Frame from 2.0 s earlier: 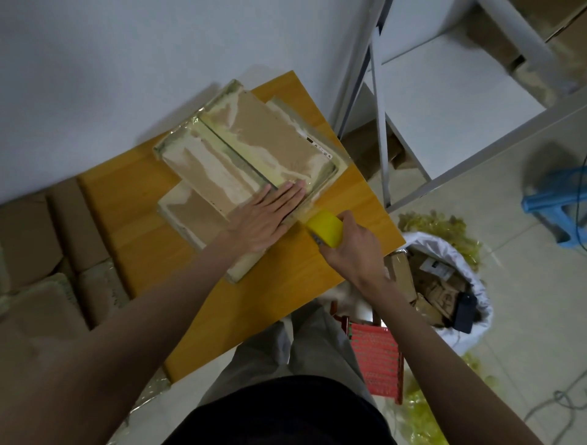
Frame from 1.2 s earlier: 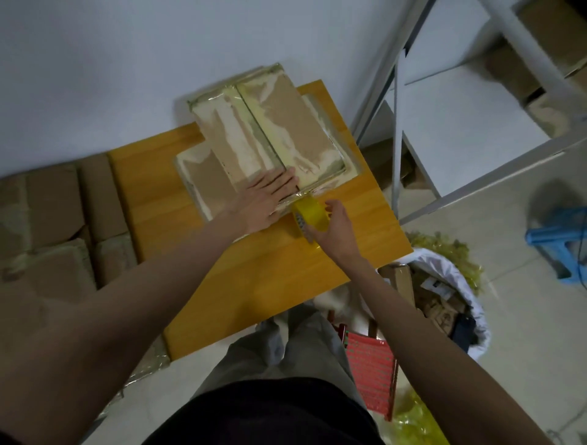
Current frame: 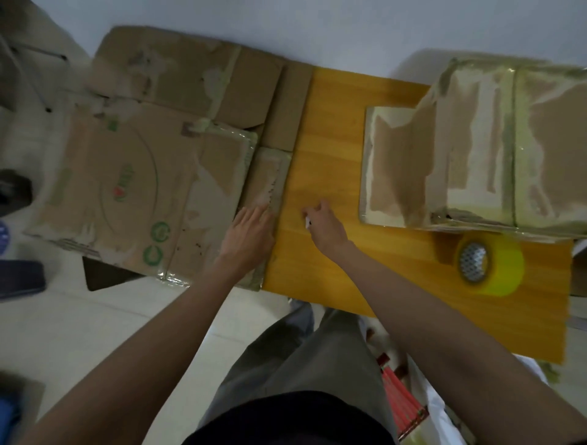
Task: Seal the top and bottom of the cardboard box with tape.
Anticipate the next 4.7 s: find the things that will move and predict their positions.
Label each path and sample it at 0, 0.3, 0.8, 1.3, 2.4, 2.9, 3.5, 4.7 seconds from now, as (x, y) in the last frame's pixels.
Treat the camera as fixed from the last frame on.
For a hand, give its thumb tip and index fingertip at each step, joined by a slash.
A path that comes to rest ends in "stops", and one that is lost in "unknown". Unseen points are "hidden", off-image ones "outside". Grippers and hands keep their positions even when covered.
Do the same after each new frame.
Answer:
yellow tape roll: (489, 263) (489, 263) (489, 263) (489, 262) (498, 272) (493, 267) (491, 268) (527, 302)
small white cutter: (308, 222) (342, 223) (542, 271) (572, 258) (546, 243) (507, 287) hidden (501, 278)
left hand: (269, 230)/(271, 211) (308, 237)/(311, 213) (462, 281)/(457, 256) (513, 275)/(486, 257) (520, 277)/(496, 261) (514, 275)/(491, 259) (512, 273)/(490, 257) (543, 275)/(551, 282)
right hand: (320, 226)/(308, 218) (343, 221)/(336, 211) (548, 277)/(536, 259) (565, 259)/(561, 256) (561, 249)/(548, 241) (520, 291)/(512, 285) (514, 244)/(506, 239) (538, 290)/(551, 270)

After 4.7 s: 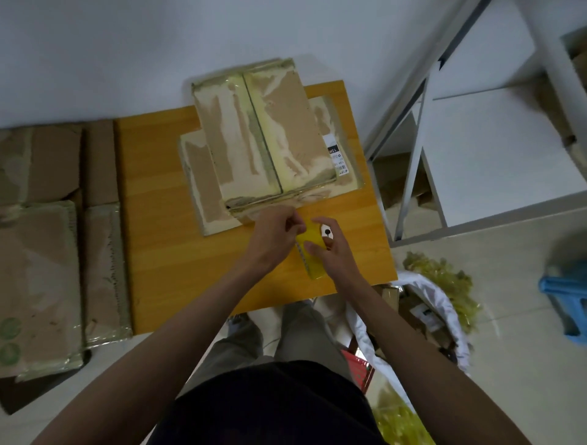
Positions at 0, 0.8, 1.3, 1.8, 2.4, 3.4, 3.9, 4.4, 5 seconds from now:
yellow tape roll: (312, 250) (312, 268) (296, 242) stops
left hand: (301, 227)/(301, 231) (303, 260)/(286, 244) (266, 260)/(259, 250) (269, 213)/(266, 184) (278, 181)/(271, 156) (241, 71)/(246, 69) (236, 67)/(242, 69) (214, 113)/(209, 89) (239, 230)/(234, 211)
right hand: (305, 239)/(310, 220) (308, 278)/(314, 263) (296, 266)/(289, 239) (295, 210)/(294, 194) (283, 185)/(280, 162) (266, 160)/(263, 149) (283, 189)/(281, 191) (249, 200)/(240, 197) (303, 234)/(297, 229)

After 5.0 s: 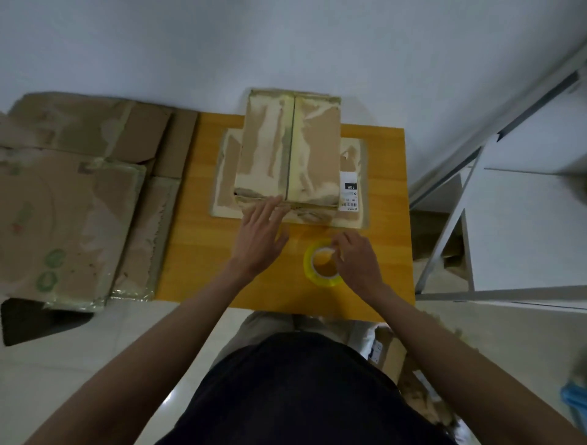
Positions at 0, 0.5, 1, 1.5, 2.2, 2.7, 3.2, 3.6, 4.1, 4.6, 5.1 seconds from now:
yellow tape roll: (326, 262) (325, 257) (320, 232) (316, 229) (292, 192) (288, 191) (288, 191) (297, 191) (297, 192) (332, 193) (337, 196)
left hand: (285, 228)/(285, 210) (282, 253)/(283, 242) (301, 226)/(298, 226) (270, 199)/(266, 206) (230, 189)/(221, 202) (234, 191)/(224, 203) (236, 190)/(225, 202) (230, 195)/(217, 206) (267, 228)/(250, 187) (276, 229)/(260, 188) (301, 235)/(287, 192)
right hand: (339, 250)/(334, 244) (333, 279)/(322, 261) (327, 260)/(327, 239) (309, 217)/(317, 218) (280, 199)/(288, 177) (281, 196)/(287, 178) (276, 196)/(287, 169) (300, 200)/(309, 171) (306, 203)/(312, 178) (337, 197)/(338, 171) (339, 208)/(347, 183)

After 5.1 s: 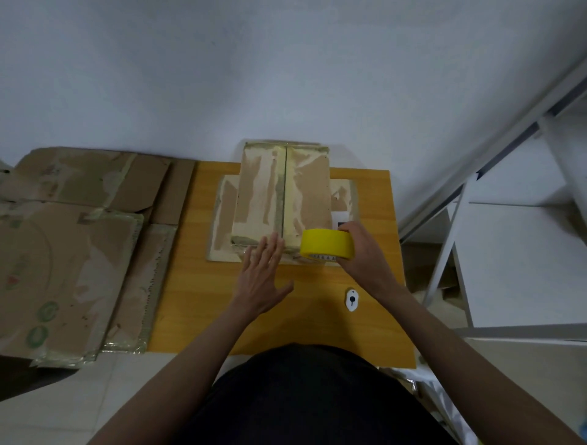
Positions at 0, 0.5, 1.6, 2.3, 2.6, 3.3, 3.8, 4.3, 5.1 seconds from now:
yellow tape roll: (327, 245) (352, 246) (370, 246) (344, 252) (349, 254) (348, 258) (345, 256) (359, 254) (353, 254)
small white cutter: (351, 299) (351, 299) (351, 299) (351, 299) (351, 299) (357, 295) (361, 276) (336, 252) (340, 300)
left hand: (294, 281)/(279, 239) (295, 281)/(282, 239) (319, 283)/(304, 235) (321, 286)/(318, 236) (318, 286)/(319, 236) (313, 278)/(319, 234) (348, 250)/(355, 247) (347, 242)/(347, 247) (352, 250)/(355, 249)
right hand: (330, 254)/(336, 231) (358, 254)/(359, 229) (378, 253)/(374, 238) (353, 263)/(350, 244) (352, 271)/(366, 251) (358, 295)/(360, 286) (365, 276)/(366, 268) (335, 246)/(339, 249) (348, 294)/(367, 282)

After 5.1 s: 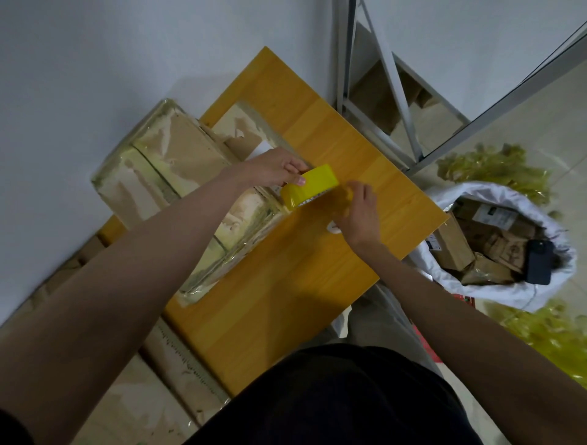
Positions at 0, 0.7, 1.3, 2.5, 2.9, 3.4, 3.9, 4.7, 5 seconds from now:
yellow tape roll: (309, 186) (330, 164) (329, 184) (361, 222) (379, 221) (385, 205) (374, 212) stops
left hand: (305, 181)/(307, 175) (288, 177)/(283, 165) (310, 171)/(306, 175) (336, 188)/(323, 193) (349, 216)/(320, 198) (268, 239)/(268, 237) (256, 265)/(231, 241) (231, 261)/(222, 253) (234, 262)/(223, 262)
right hand: (339, 219)/(346, 190) (338, 194)/(347, 169) (318, 218)/(346, 190) (359, 218)/(363, 204) (378, 224)/(380, 190) (382, 228)/(373, 217) (269, 256)/(245, 230) (235, 253)/(233, 247) (240, 251)/(243, 246)

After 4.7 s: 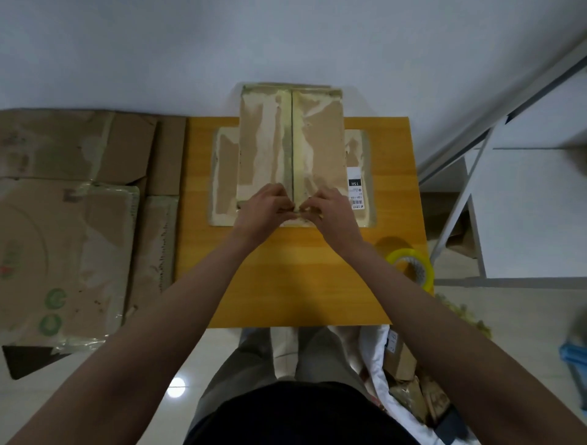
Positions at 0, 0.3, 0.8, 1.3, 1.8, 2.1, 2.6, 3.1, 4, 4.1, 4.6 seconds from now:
left hand: (295, 216)/(290, 207) (293, 219)/(285, 212) (248, 215)/(240, 212) (247, 217)/(242, 208) (239, 214)/(243, 204) (266, 219)/(260, 205) (293, 209)/(291, 207) (286, 207)/(299, 204) (242, 234)/(228, 200) (242, 229)/(219, 203) (236, 211)/(218, 207)
right hand: (303, 214)/(303, 209) (304, 216)/(309, 215) (339, 215)/(344, 216) (346, 213)/(344, 209) (349, 209)/(344, 205) (327, 213)/(333, 209) (304, 210)/(308, 209) (339, 204)/(336, 203) (321, 230)/(318, 205) (325, 227)/(328, 203) (327, 222)/(332, 207)

